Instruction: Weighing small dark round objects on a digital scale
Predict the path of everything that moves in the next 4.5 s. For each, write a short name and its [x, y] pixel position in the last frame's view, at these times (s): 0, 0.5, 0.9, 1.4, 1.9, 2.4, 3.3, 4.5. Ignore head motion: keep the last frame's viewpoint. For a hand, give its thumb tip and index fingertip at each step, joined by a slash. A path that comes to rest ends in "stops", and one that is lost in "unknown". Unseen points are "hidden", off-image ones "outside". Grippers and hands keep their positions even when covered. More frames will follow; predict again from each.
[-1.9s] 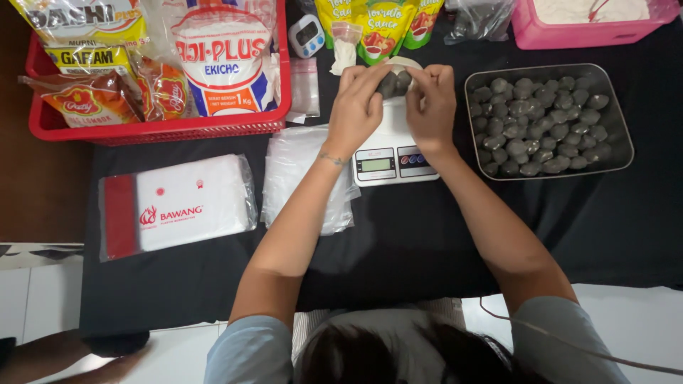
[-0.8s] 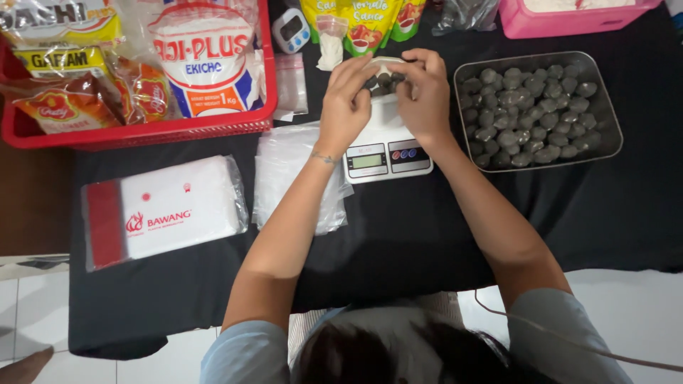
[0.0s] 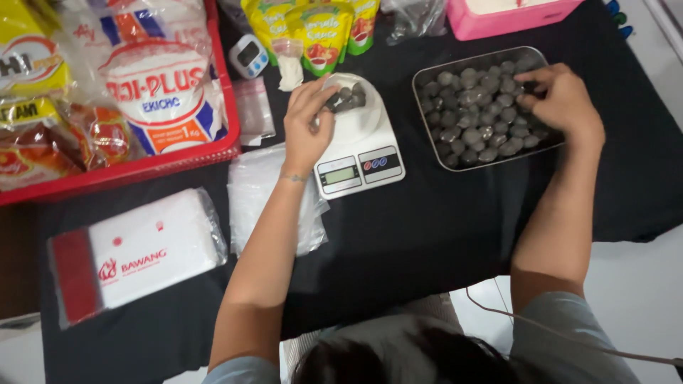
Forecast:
dark round ball: hidden [509, 85] [481, 64] [476, 71] [479, 70] [474, 68] [471, 64] [467, 65]
right hand: [523, 99]/[515, 78] [502, 90]/[509, 79] [467, 73]/[479, 51] [454, 76]/[487, 61] [457, 76]/[490, 61] [457, 75]/[478, 58] [457, 74]/[488, 50] [456, 75]/[479, 52]

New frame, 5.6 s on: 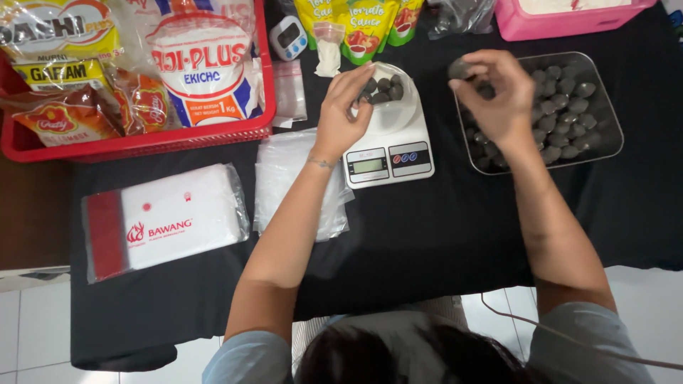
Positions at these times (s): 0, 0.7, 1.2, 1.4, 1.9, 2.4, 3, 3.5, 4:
dark round ball: [460, 70] [384, 84] [379, 86] hidden hidden hidden hidden hidden hidden
dark round ball: hidden hidden hidden hidden hidden hidden [509, 98] [512, 92] [524, 52]
right hand: [454, 79]/[466, 61] [376, 93]/[376, 78] [391, 84]/[392, 78] [402, 88]/[391, 78] [410, 78]/[392, 73] [419, 77]/[405, 69] [514, 113]/[513, 87] [509, 104]/[505, 81] [502, 62]/[532, 40]

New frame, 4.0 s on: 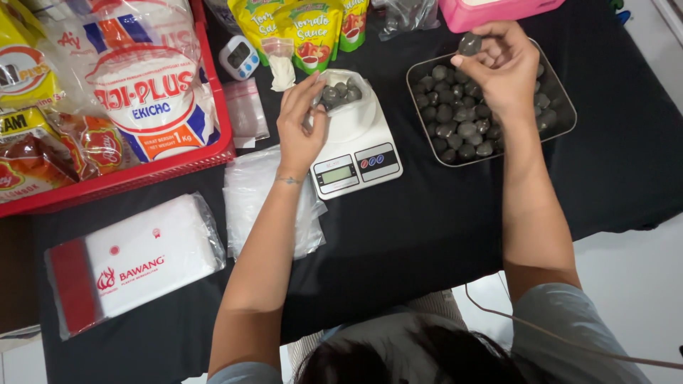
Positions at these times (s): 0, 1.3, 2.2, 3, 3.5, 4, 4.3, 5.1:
dark round ball: [470, 45] [476, 43] [472, 38] [466, 40] [466, 40] [464, 41] [457, 44] [346, 86]
right hand: [451, 58]/[475, 33] [452, 52]/[490, 31] [460, 49]/[484, 28] [453, 53]/[482, 31] [452, 52]/[481, 34] [450, 53]/[481, 34] [445, 56]/[472, 37] [347, 96]/[345, 77]

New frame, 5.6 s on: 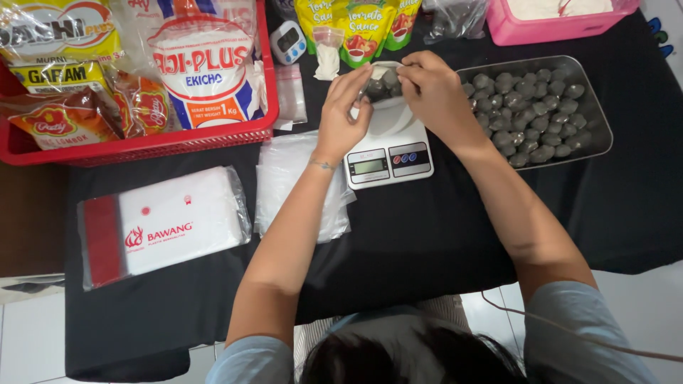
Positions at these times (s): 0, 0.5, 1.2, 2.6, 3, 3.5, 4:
dark round ball: hidden hidden [523, 103] [552, 65] [564, 62] [571, 61] [570, 57]
right hand: [405, 78]/[397, 71] [511, 55]/[512, 51] [511, 112]/[514, 92] [534, 68]/[565, 63] [562, 62]/[571, 44] [589, 60]/[577, 49] [582, 63]/[577, 38]

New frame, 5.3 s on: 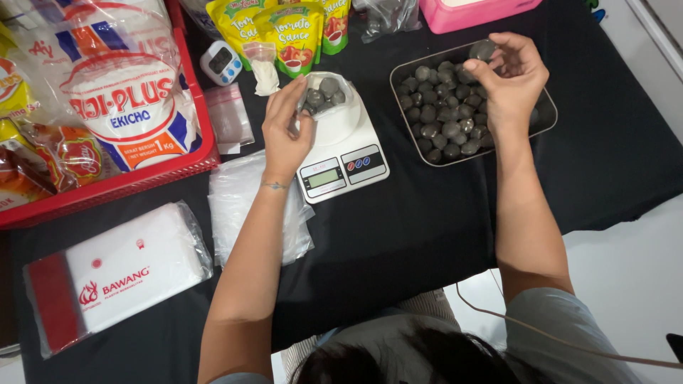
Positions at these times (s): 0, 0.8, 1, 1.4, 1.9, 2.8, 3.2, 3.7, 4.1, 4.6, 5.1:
clear plastic bag of dark balls: [326, 93] [324, 93] [325, 94] [325, 94] [323, 95] [313, 94] [318, 91] [324, 95] [325, 94] [325, 96] [289, 103]
dark round ball: [482, 51] [479, 52] [482, 50] [485, 50] [471, 51] [322, 97] [325, 90] hidden hidden hidden hidden
left hand: [301, 112]/[307, 81] [300, 112]/[306, 81] [300, 114]/[307, 81] [300, 112]/[306, 81] [301, 112]/[307, 82] [306, 111]/[308, 76] [305, 111]/[309, 77] [304, 111]/[311, 84] [304, 114]/[313, 85] [299, 105]/[308, 80] [283, 288]/[325, 281]
right hand: [463, 59]/[493, 39] [458, 61]/[491, 40] [465, 58]/[490, 33] [469, 58]/[495, 41] [460, 61]/[476, 40] [327, 118]/[322, 97] [333, 109]/[328, 104] [470, 35]/[468, 25] [481, 76]/[481, 60] [464, 84]/[468, 65] [470, 75]/[475, 58]

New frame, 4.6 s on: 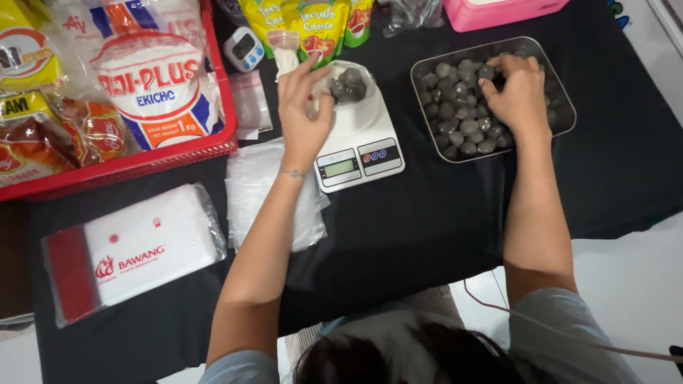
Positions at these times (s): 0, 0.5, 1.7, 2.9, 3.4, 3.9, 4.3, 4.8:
clear plastic bag of dark balls: [349, 85] [333, 80] [345, 83] [349, 85] [349, 84] [347, 83] stops
dark round ball: [488, 73] [492, 65] [516, 43] [512, 49] [510, 44] [462, 44] [342, 73] hidden
left hand: [321, 93]/[332, 69] [316, 260]/[357, 255] [322, 73]/[319, 66] [325, 83]/[319, 85] [323, 83]/[317, 86] [322, 79]/[316, 86] [322, 76]/[315, 81] [321, 76]/[316, 77]
right hand: [484, 83]/[489, 64] [490, 74]/[497, 57] [505, 55]/[521, 30] [493, 57]/[521, 37] [500, 54]/[520, 33] [455, 57]/[473, 24] [343, 84]/[344, 65] [330, 58]/[337, 54]

